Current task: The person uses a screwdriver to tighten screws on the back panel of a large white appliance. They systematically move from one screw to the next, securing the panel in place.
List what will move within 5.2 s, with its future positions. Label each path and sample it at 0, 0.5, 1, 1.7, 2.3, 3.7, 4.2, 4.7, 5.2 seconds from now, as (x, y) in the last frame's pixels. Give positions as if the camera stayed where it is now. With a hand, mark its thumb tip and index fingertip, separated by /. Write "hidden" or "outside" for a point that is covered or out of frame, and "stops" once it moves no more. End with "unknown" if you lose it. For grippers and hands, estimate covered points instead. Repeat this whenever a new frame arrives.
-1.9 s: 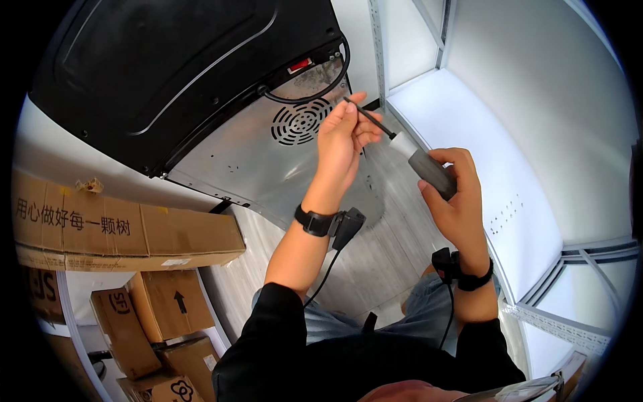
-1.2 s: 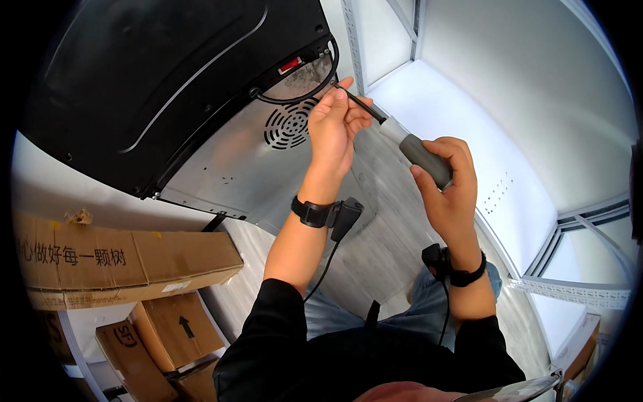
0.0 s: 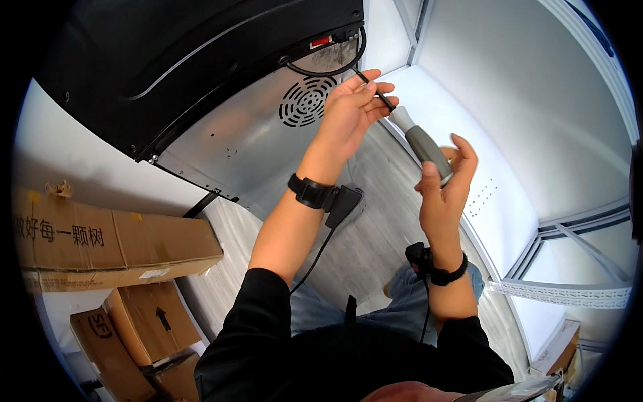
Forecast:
gray-handled screwdriver: (407, 125) (409, 123) (407, 125) (401, 139) (257, 224) (233, 228) (230, 229) (233, 228) (228, 234)
left hand: (373, 80)/(378, 77) (367, 78)/(374, 71) (350, 72)/(369, 67) (344, 80)/(363, 73) (203, 172)/(215, 154) (198, 172)/(207, 173) (196, 171)/(208, 168) (191, 164)/(208, 158) (187, 167)/(200, 157)
right hand: (426, 161)/(452, 137) (432, 158)/(446, 142) (426, 159)/(440, 144) (426, 172)/(432, 159) (281, 274)/(276, 244) (250, 285)/(239, 249) (240, 302)/(248, 245) (243, 278)/(242, 232) (242, 286)/(240, 240)

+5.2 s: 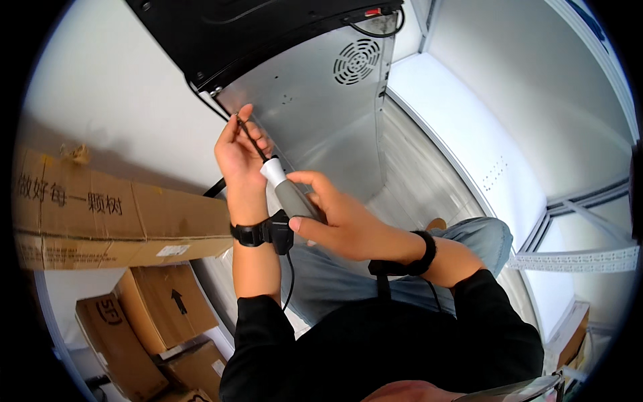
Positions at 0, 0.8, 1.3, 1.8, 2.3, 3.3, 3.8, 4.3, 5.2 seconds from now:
gray-handled screwdriver: (277, 178) (445, 131) (508, 174) (514, 197) (511, 187) (443, 157) (430, 117) (423, 136) (430, 126)
small metal screw: hidden hidden hidden (502, 165) (498, 154) (407, 149) (383, 115) (385, 103) (403, 75)
left hand: (233, 118)/(249, 107) (384, 112)/(386, 105) (489, 149)/(489, 146) (500, 166)/(501, 162) (497, 151)/(496, 152) (401, 148)/(406, 147) (377, 114)/(384, 114) (380, 103)/(387, 105) (411, 94)/(399, 83)
right hand: (296, 225)/(293, 181) (476, 147)/(458, 130) (514, 185)/(511, 181) (515, 206)/(515, 205) (513, 197)/(513, 193) (457, 161)/(449, 154) (448, 122)/(439, 114) (437, 151)/(432, 138) (439, 144)/(438, 130)

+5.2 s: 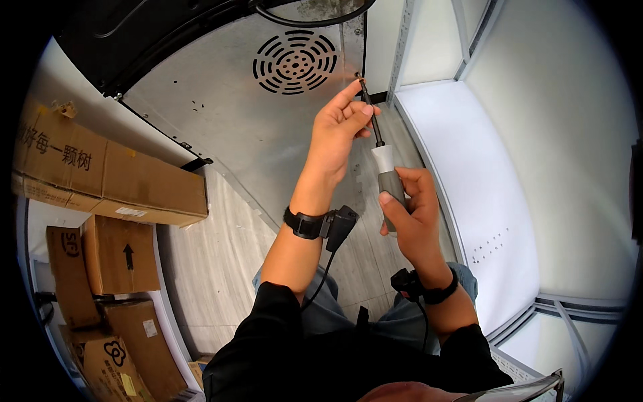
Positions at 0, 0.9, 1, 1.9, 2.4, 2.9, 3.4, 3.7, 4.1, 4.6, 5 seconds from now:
gray-handled screwdriver: (384, 161) (407, 169) (409, 168) (417, 171) (418, 172) (426, 174) (421, 174) (421, 174) (424, 179) (493, 187) (536, 248)
small metal screw: (358, 75) (389, 84) (389, 84) (402, 90) (407, 93) (411, 94) (406, 93) (408, 94) (409, 96) hidden hidden
left hand: (368, 106)/(363, 85) (397, 120)/(404, 109) (399, 119)/(402, 111) (408, 120)/(415, 133) (413, 123)/(424, 134) (413, 122)/(427, 120) (410, 125)/(397, 98) (411, 126)/(398, 97) (412, 130)/(399, 100) (468, 166)/(465, 153) (483, 207)/(481, 211)
right hand: (383, 195)/(395, 172) (414, 204)/(412, 183) (410, 209)/(411, 186) (427, 207)/(425, 191) (439, 204)/(410, 208) (444, 211)/(416, 211) (417, 221)/(423, 200) (429, 218)/(422, 203) (444, 219)/(420, 211) (502, 217)/(499, 200) (532, 259)/(530, 254)

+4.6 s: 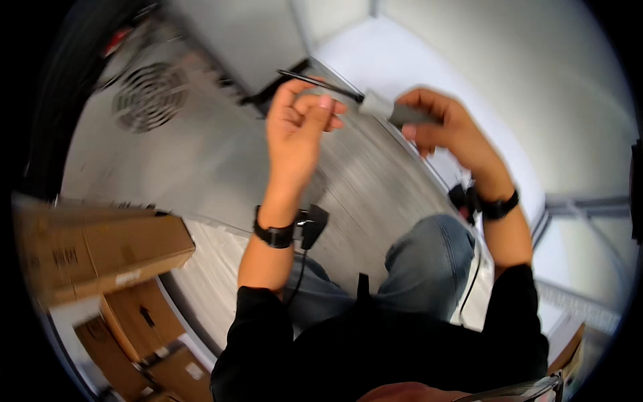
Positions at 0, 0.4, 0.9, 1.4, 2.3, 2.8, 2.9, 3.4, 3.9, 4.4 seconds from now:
gray-handled screwdriver: (376, 106) (511, 148) (490, 186) (488, 186) (425, 142) (331, 114) (322, 128) (302, 150) (297, 143) (296, 142)
small metal screw: hidden hidden (479, 152) (481, 147) (374, 124) (249, 116) (239, 114) (253, 94) (242, 89) (241, 88)
left hand: (325, 100)/(319, 88) (415, 130)/(416, 136) (474, 154)/(477, 149) (478, 146)/(478, 145) (366, 122)/(370, 124) (242, 116)/(252, 115) (232, 114)/(243, 111) (254, 101)/(262, 91) (254, 96)/(257, 85) (256, 98)/(267, 88)
right hand: (404, 134)/(398, 116) (510, 163)/(506, 158) (490, 197)/(489, 193) (489, 198)/(489, 192) (442, 156)/(435, 141) (368, 129)/(360, 103) (351, 150)/(347, 123) (310, 181)/(322, 165) (305, 171)/(316, 157) (307, 167)/(313, 157)

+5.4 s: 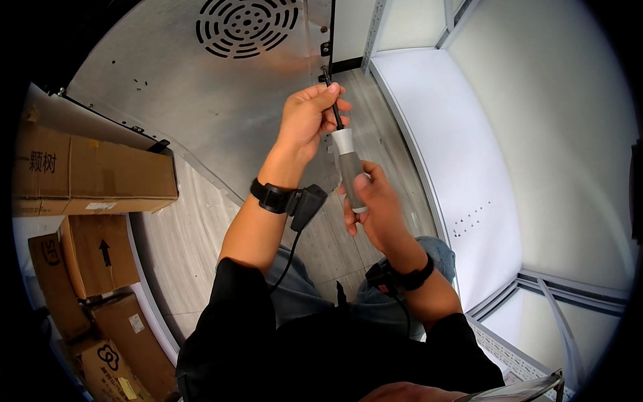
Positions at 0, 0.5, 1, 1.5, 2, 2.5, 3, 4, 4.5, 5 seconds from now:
gray-handled screwdriver: (344, 143) (346, 141) (352, 134) (346, 139) (344, 140) (356, 148) (499, 211) (479, 252) (469, 226) (433, 195)
small metal screw: hidden hidden hidden hidden hidden hidden hidden (479, 206) (458, 184) (383, 159)
left hand: (333, 84)/(342, 93) (333, 86)/(344, 93) (330, 74)/(342, 83) (324, 78)/(338, 84) (319, 71)/(341, 77) (320, 74)/(342, 80) (468, 150)/(468, 160) (478, 204)/(479, 201) (457, 180)/(458, 182) (376, 157)/(382, 159)
right hand: (365, 170)/(345, 174) (375, 165)/(342, 176) (385, 167)/(354, 181) (372, 171)/(346, 175) (359, 171)/(350, 182) (376, 180)/(361, 182) (509, 233)/(505, 218) (479, 264)/(478, 258) (474, 242)/(473, 230) (449, 210)/(441, 196)

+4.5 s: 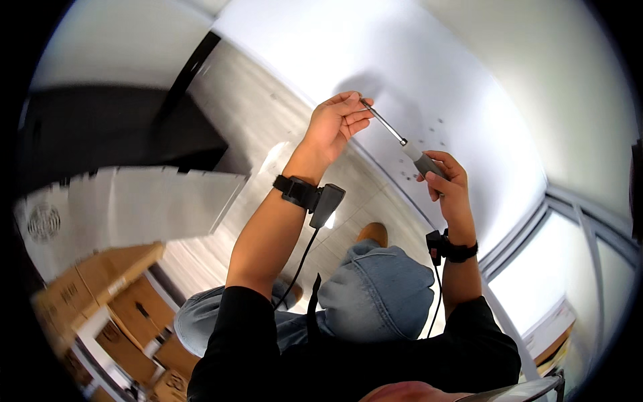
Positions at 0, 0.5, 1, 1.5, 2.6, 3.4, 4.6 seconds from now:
gray-handled screwdriver: (412, 151) (272, 161) (135, 246) (137, 269) (111, 276) stops
small metal screw: (361, 99) (191, 161) (120, 224) (110, 237) (78, 246) (76, 251) (76, 256)
left hand: (354, 96)/(361, 97) (187, 162)/(189, 162) (118, 225)/(120, 223) (109, 240)/(111, 234) (83, 243)/(84, 236) (83, 246)/(84, 237) (83, 246)/(88, 241)
right hand: (429, 173)/(424, 154) (296, 175)/(286, 154) (152, 268)/(136, 245) (146, 291)/(146, 272) (121, 298)/(120, 281) (117, 299)/(121, 281) (111, 289)/(118, 293)

